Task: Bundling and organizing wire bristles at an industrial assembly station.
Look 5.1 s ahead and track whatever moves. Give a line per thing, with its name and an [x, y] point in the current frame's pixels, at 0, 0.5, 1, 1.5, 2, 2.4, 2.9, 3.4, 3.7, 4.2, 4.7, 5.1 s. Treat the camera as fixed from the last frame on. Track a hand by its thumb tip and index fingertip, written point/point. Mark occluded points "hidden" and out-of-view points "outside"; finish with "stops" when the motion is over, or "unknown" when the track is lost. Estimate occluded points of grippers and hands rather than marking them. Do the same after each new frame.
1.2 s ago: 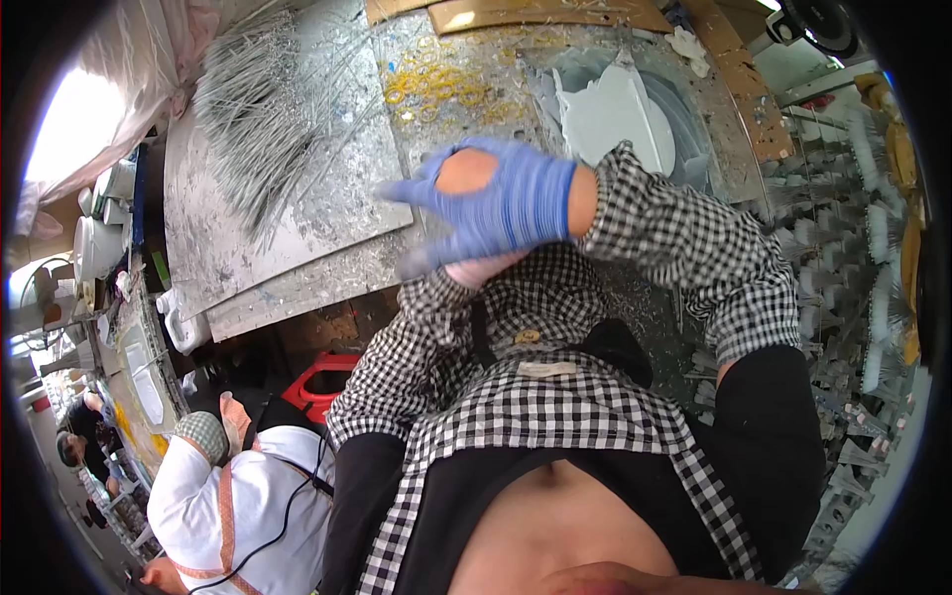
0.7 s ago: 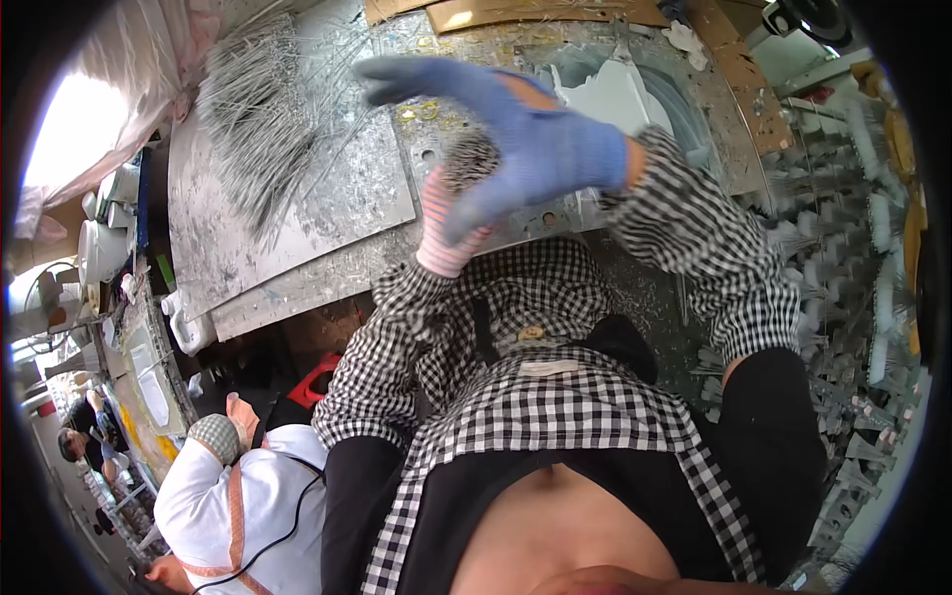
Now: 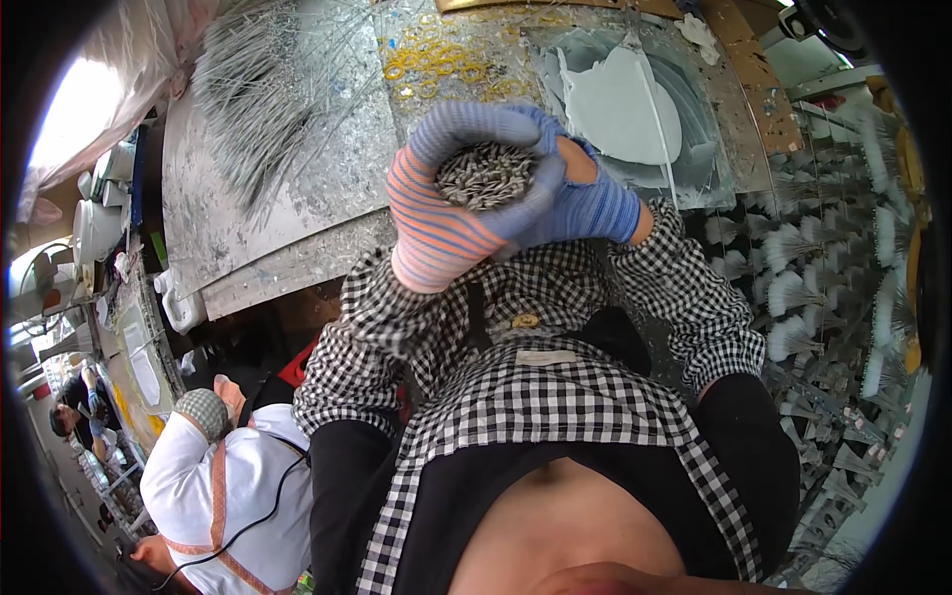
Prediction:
bundle of gray bristles: [485, 176] [503, 132] [514, 122] hidden hidden hidden hidden hidden hidden hidden hidden hidden
left hand: [546, 172]/[518, 133] [551, 147]/[523, 115] [560, 152]/[548, 87] [551, 147]/[549, 128] [523, 156]/[521, 134] [532, 154]/[564, 137] [671, 109]/[679, 94] [658, 114]/[662, 94] [651, 113]/[653, 90] [657, 105]/[664, 90] [662, 106]/[674, 89] unknown
right hand: [486, 227]/[470, 158] [468, 181]/[463, 148] [479, 181]/[468, 138] [485, 180]/[477, 138] [472, 186]/[473, 139] [453, 173]/[452, 142] [600, 101]/[607, 93] stops

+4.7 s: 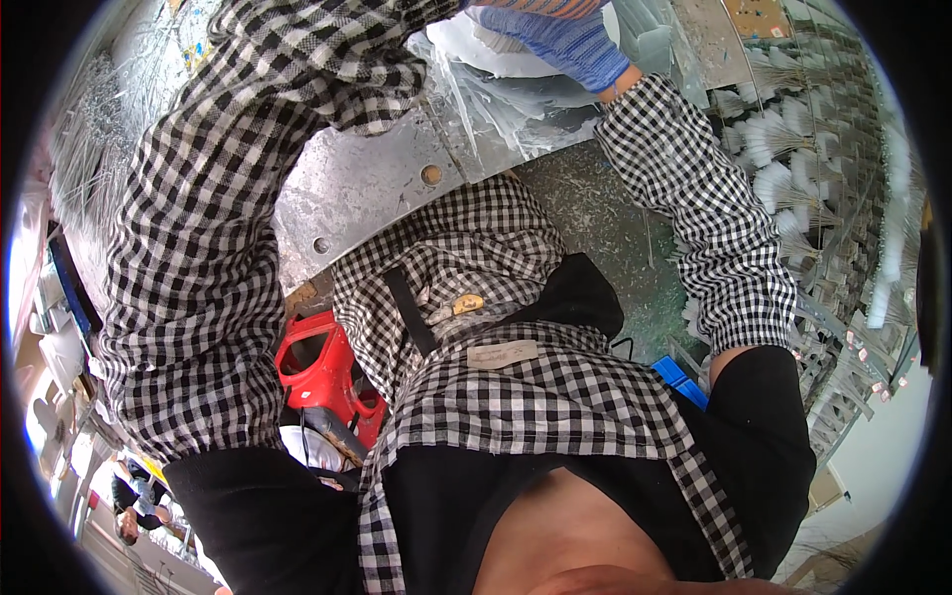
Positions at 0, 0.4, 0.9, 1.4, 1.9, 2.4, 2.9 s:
bundle of gray bristles: hidden hidden hidden hidden hidden [491, 30] [271, 157]
right hand: [492, 1]/outside outside outside outside [500, 5]/outside [415, 85]/[402, 32] [297, 41]/[285, 34]

